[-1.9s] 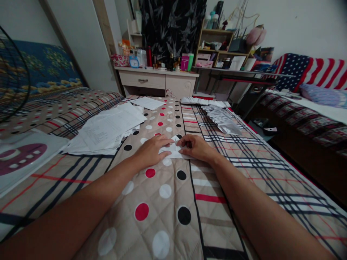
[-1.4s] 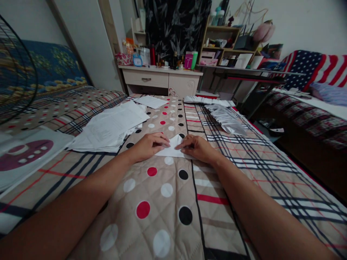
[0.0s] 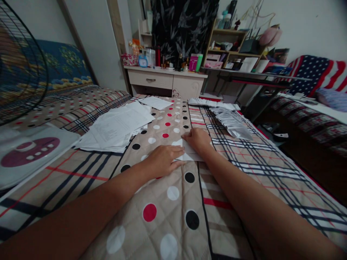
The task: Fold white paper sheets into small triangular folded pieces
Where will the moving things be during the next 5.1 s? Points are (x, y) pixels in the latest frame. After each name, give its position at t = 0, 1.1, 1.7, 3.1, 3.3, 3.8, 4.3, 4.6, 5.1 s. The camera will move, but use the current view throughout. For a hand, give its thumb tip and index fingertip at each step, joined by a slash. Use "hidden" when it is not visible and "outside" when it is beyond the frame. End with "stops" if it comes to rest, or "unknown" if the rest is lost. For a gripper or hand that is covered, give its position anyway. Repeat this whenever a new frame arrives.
folded white paper triangle: (187, 152) (185, 149) (184, 150) (183, 149) (183, 149) (183, 150) (184, 148) (184, 138) (188, 140)
left hand: (183, 162)/(186, 154) (176, 153)/(185, 152) (177, 148)/(177, 147) (169, 146)/(165, 147) (169, 146)/(164, 146) (169, 146)/(164, 146) (173, 149)/(167, 146) (174, 137)/(169, 136) (184, 147)/(177, 146)
right hand: (182, 136)/(189, 138) (193, 157)/(191, 153) (193, 151)/(194, 150) (199, 150)/(200, 150) (199, 151)/(203, 152) (199, 154)/(201, 153) (195, 153)/(199, 151) (194, 143)/(196, 140) (195, 139)/(197, 137)

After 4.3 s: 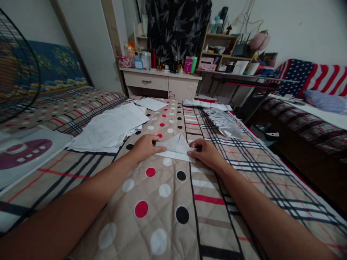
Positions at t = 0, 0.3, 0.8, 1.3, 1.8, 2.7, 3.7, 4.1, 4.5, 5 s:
folded white paper triangle: (177, 148) (176, 137) (180, 139) (179, 135) (177, 146) (176, 150) (172, 155) (172, 155) (176, 150) (173, 159)
left hand: (167, 149)/(161, 146) (167, 137)/(163, 136) (176, 147)/(170, 145) (180, 151)/(176, 152) (174, 148)/(169, 138) (165, 148)/(168, 143) (162, 148)/(167, 145) (168, 145)/(167, 145) (168, 146)/(166, 143) (173, 154)/(172, 150)
right hand: (188, 152)/(192, 150) (186, 142)/(188, 139) (186, 139)/(189, 137) (178, 143)/(177, 140) (184, 145)/(184, 144) (183, 149)/(186, 149) (181, 159)/(166, 150) (181, 158)/(167, 149) (182, 151)/(185, 134) (176, 154)/(175, 145)

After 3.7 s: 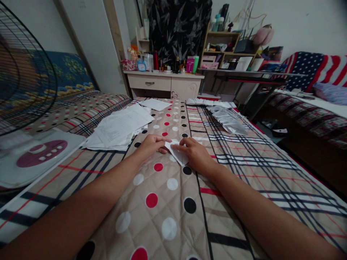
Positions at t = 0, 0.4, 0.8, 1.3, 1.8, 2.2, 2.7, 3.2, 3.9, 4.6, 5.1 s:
folded white paper triangle: (178, 152) (178, 152) (181, 147) (178, 155) (179, 153) (179, 146) (181, 148) (181, 153) (179, 144) (181, 143) (183, 133)
left hand: (168, 145)/(172, 142) (174, 142)/(172, 142) (173, 143)/(172, 141) (179, 150)/(177, 146) (172, 146)/(176, 141) (168, 143)/(165, 135) (169, 143)/(166, 136) (174, 149)/(172, 142) (176, 151)/(184, 141) (173, 149)/(172, 143) (170, 131)/(175, 134)
right hand: (186, 155)/(171, 147) (187, 155)/(173, 146) (187, 147)/(189, 132) (182, 151)/(180, 142) (185, 151)/(187, 151) (194, 144)/(197, 143) (194, 145)/(194, 141) (187, 151)/(186, 146) (173, 155)/(176, 140) (188, 143)/(188, 131) (199, 134)/(194, 135)

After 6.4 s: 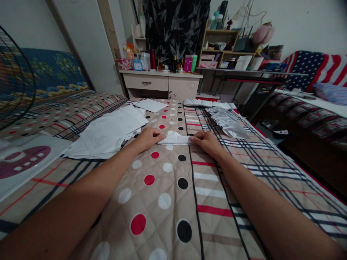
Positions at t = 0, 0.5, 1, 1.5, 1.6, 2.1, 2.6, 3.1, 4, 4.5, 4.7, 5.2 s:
folded white paper triangle: (176, 139) (175, 139) (175, 140) (176, 140) (175, 140) (175, 140) (176, 140) (175, 140) (177, 138) (175, 130) (176, 130) (174, 127)
left hand: (166, 136)/(161, 142) (167, 141)/(165, 141) (166, 139)/(164, 142) (166, 141)/(163, 141) (167, 141)/(163, 141) (166, 141)/(163, 141) (166, 141)/(163, 141) (166, 142)/(162, 142) (171, 145)/(164, 142) (172, 129)/(167, 131) (176, 133)/(172, 136) (174, 131)/(172, 134)
right hand: (190, 138)/(197, 144) (190, 140)/(195, 145) (190, 142)/(194, 145) (190, 143)/(194, 145) (190, 143)/(194, 145) (190, 143)/(194, 145) (190, 143)/(194, 145) (190, 144)/(194, 145) (186, 145)/(190, 143) (182, 139)/(185, 146) (183, 138)/(186, 144) (181, 141)/(186, 129)

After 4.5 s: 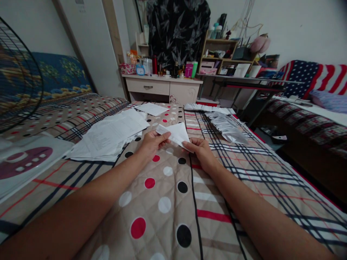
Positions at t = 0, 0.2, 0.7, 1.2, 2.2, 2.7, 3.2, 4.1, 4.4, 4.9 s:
folded white paper triangle: (176, 134) (177, 134) (175, 131) (176, 134) (176, 140) (176, 141) (177, 141) (176, 141) (178, 134) (189, 133)
left hand: (173, 133)/(168, 135) (176, 137)/(173, 140) (175, 135)/(173, 138) (171, 137)/(164, 127) (168, 145)/(167, 145) (168, 144)/(167, 145) (169, 144)/(166, 146) (169, 143)/(162, 142) (171, 138)/(161, 135) (185, 141)/(174, 136)
right hand: (183, 143)/(186, 150) (184, 142)/(186, 148) (181, 145)/(187, 134) (187, 146)/(189, 144) (190, 149)/(190, 147) (190, 144)/(190, 146) (189, 145)/(190, 146) (188, 146)/(193, 147) (192, 139)/(196, 133) (181, 140)/(185, 149)

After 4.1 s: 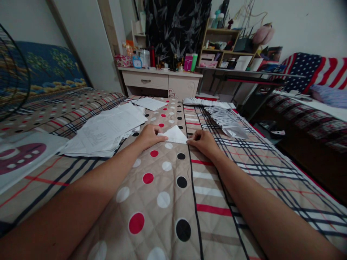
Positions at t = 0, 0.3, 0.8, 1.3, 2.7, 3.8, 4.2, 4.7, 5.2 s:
folded white paper triangle: (175, 136) (177, 129) (189, 127) (186, 129) (174, 129) (181, 126) (175, 127) stops
left hand: (168, 138)/(161, 137) (170, 133)/(160, 130) (184, 135)/(172, 130) (182, 139)/(175, 141) (160, 121)/(158, 127) (171, 127)/(172, 134) (156, 118)/(163, 133) (164, 119)/(166, 113) (173, 130)/(166, 114)
right hand: (188, 141)/(193, 142) (191, 133)/(195, 128) (180, 134)/(184, 144) (191, 131)/(193, 141) (179, 142)/(180, 149) (192, 130)/(188, 142) (192, 133)/(186, 143) (195, 131)/(189, 139) (194, 131)/(188, 141)

